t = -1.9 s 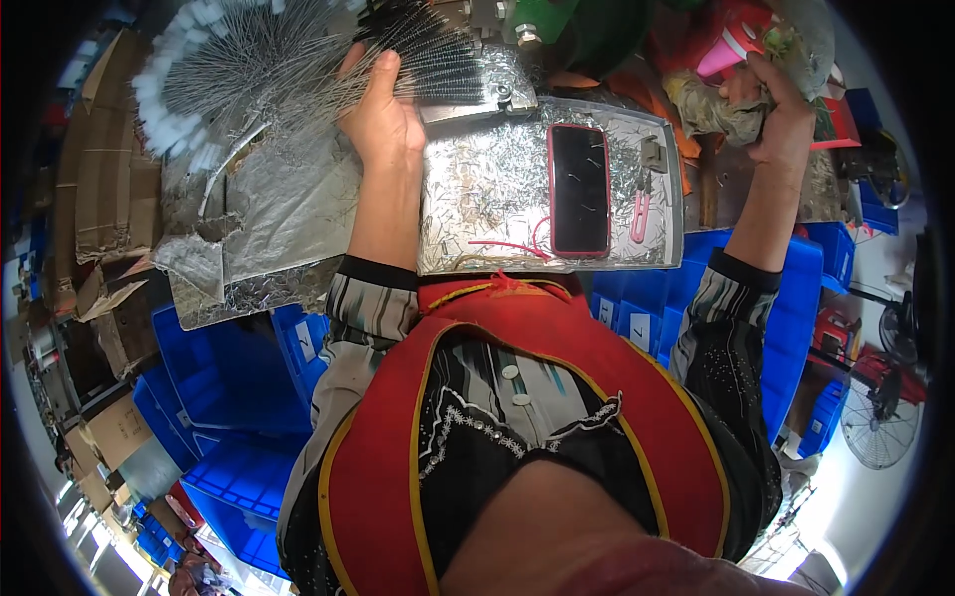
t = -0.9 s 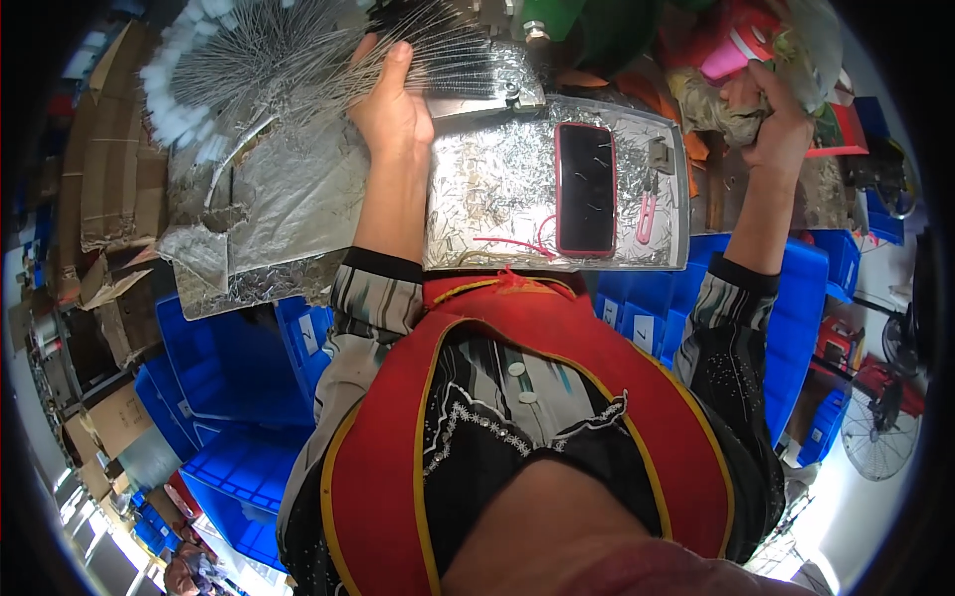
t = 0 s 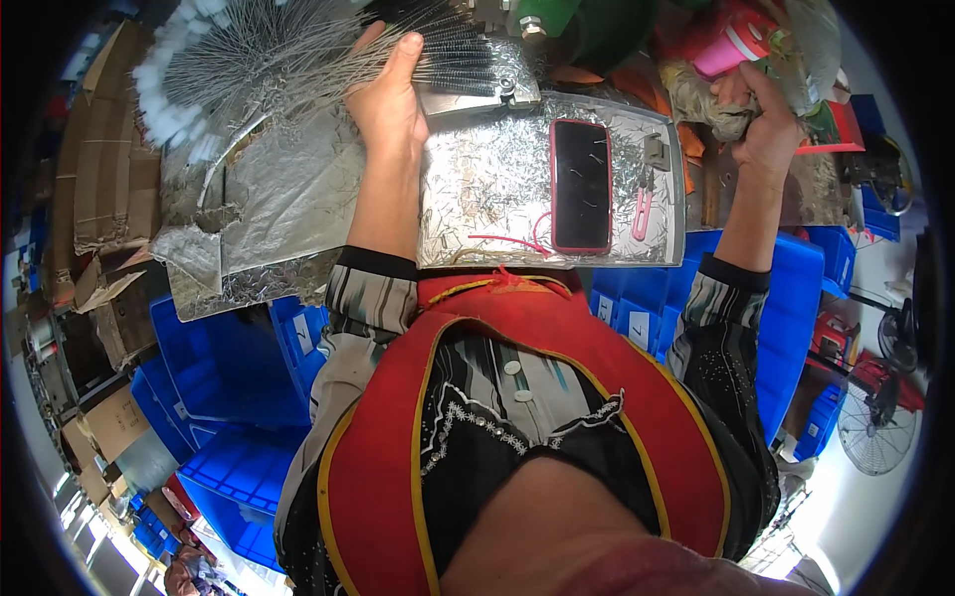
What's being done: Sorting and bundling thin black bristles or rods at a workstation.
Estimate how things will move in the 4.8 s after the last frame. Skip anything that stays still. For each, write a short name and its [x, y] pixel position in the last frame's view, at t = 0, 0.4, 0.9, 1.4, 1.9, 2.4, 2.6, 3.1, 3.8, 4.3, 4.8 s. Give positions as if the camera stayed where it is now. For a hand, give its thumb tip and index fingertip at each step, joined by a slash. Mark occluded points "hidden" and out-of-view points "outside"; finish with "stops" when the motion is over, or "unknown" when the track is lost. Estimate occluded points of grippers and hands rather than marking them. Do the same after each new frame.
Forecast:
right hand: [746, 73]/[734, 70] [749, 70]/[738, 84] [752, 71]/[742, 82] [739, 74]/[726, 71] [758, 63]/[752, 78] [748, 69]/[742, 91] [752, 68]/[744, 78] [762, 65]/[749, 63] [753, 72]/[739, 77] [746, 83]/[736, 66] [762, 71]/[746, 71]

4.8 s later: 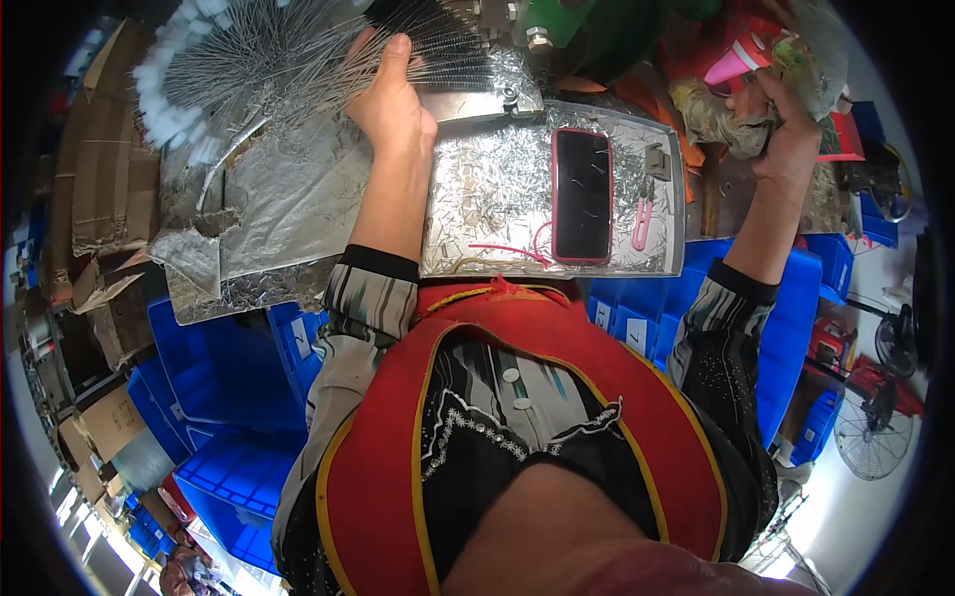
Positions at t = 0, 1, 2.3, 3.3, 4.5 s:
left hand: [406, 39]/[374, 31] [391, 43]/[375, 40] [399, 47]/[371, 36] [396, 42]/[383, 35] [399, 50]/[390, 49]
right hand: [764, 83]/[749, 82] [761, 87]/[744, 78] [762, 85]/[745, 83] [763, 88]/[743, 73] [717, 86]/[709, 89]

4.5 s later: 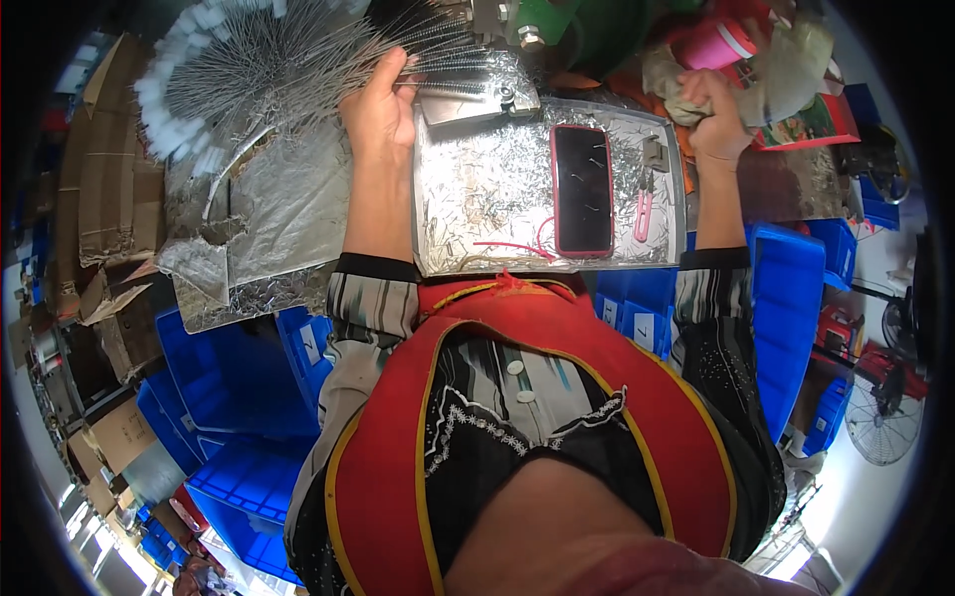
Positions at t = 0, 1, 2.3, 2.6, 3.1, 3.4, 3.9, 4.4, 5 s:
red machine handwheel with cloth wrap and pink grip: [715, 49] [725, 53] [734, 55] [731, 55] [733, 55] [732, 54] [731, 54] [732, 53] [721, 55]
left hand: [401, 54]/[393, 53] [411, 46]/[403, 49] [397, 44]/[394, 53] [394, 45]/[392, 54] [418, 49]/[411, 53] [399, 50]/[392, 54] [410, 45]/[407, 51] [402, 47]/[398, 52] [414, 39]/[409, 47]
right hand: [713, 79]/[705, 83] [743, 72]/[737, 92] [761, 64]/[751, 72] [756, 73]/[744, 63] [763, 70]/[749, 74] [755, 72]/[746, 77] [752, 81]/[739, 66] [761, 66]/[749, 72] [732, 81]/[721, 81]

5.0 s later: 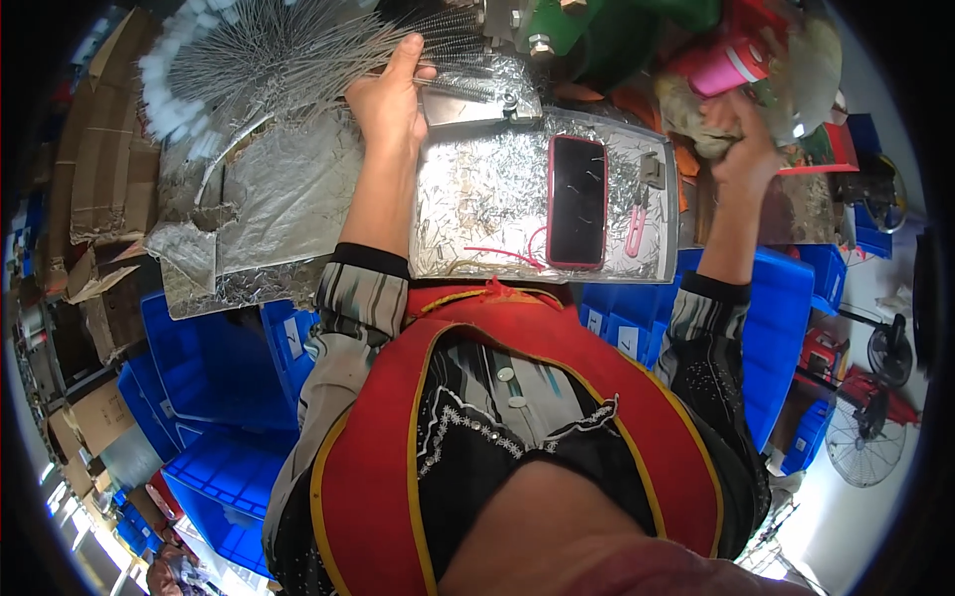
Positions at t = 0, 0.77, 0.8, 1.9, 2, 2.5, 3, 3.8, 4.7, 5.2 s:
bundle of black-bristled wire brushes: [416, 51] [415, 43] [416, 41] [406, 39] [402, 37] [403, 35] [405, 32] [407, 27] [406, 32] [382, 36]
left hand: [416, 36]/[411, 44] [413, 36]/[406, 41] [413, 36]/[406, 41] [389, 35]/[391, 41] [385, 31]/[387, 41] [386, 23]/[387, 42] [385, 19]/[386, 39] [402, 11]/[405, 30] [395, 14]/[396, 31] [378, 41]/[395, 50]
right hand: [735, 96]/[724, 95] [763, 84]/[755, 84] [761, 87]/[752, 86] [753, 89]/[744, 97] [752, 89]/[743, 96] [754, 86]/[752, 99] [755, 88]/[743, 99] [755, 90]/[741, 89] [729, 95]/[719, 105] [725, 98]/[717, 117]

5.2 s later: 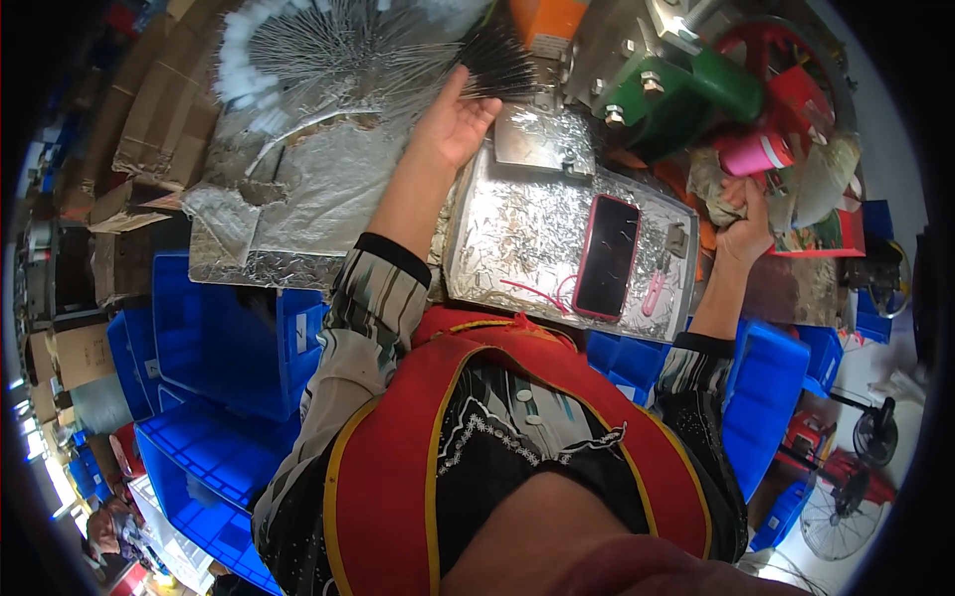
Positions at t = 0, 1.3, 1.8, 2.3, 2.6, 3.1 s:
bundle of black-bristled wire brushes: [466, 69] [356, 5] [302, 110] [305, 123] stops
left hand: [462, 72]/[474, 85] [405, 27]/[398, 11] [358, 97]/[355, 97] [343, 114]/[344, 115] stops
right hand: [750, 183]/[740, 199] [751, 189]/[744, 198] [608, 198]/[611, 202] [455, 90]/[455, 84] [442, 61]/[450, 65] [443, 47]/[456, 49]

